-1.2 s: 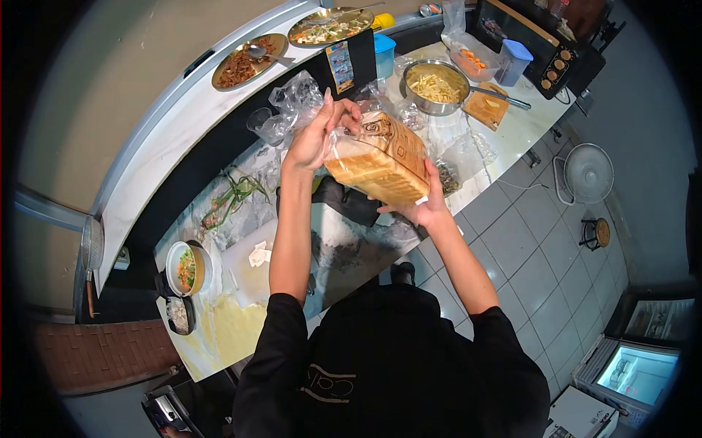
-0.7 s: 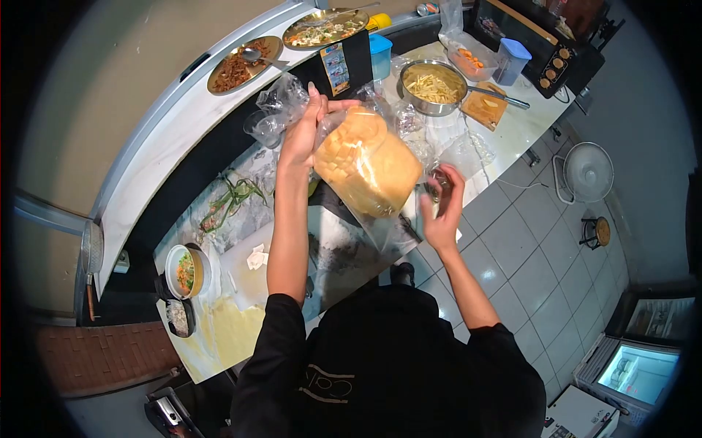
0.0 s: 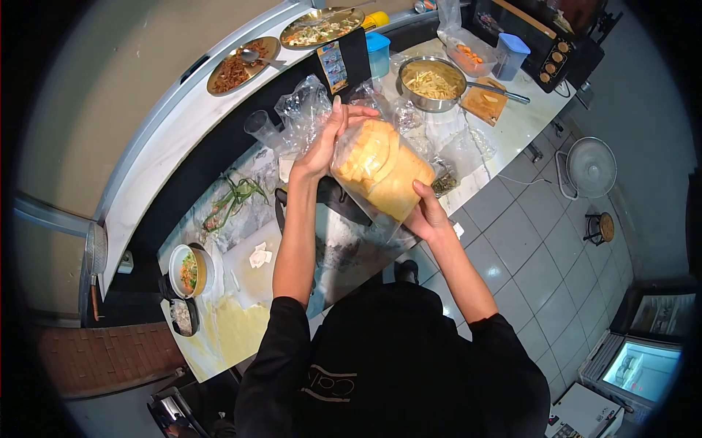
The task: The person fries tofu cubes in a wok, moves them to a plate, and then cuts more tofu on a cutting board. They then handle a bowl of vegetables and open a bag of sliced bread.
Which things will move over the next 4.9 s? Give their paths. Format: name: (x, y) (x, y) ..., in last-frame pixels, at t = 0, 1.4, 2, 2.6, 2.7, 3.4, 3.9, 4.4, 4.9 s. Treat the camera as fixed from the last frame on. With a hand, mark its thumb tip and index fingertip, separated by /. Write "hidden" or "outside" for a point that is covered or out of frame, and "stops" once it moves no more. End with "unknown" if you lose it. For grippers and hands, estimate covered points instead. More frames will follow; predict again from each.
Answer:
clear plastic bag of sliced bread: (378, 166) (382, 197) (390, 196) (388, 188) (389, 188) (382, 184) stops
left hand: (336, 96)/(364, 121) (381, 154)/(392, 150) (378, 171)/(390, 150) (377, 172)/(388, 144) (379, 170)/(388, 143) (390, 144)/(399, 147) (375, 166)/(382, 149) (372, 166)/(383, 142) (390, 152)/(389, 151)
right hand: (418, 179)/(392, 166) (415, 151)/(415, 153) (403, 160)/(405, 153) (407, 151)/(407, 149) (406, 152)/(406, 149) (388, 165)/(387, 159) (391, 167)/(389, 164) (394, 163)/(395, 157) (387, 162)/(388, 158)

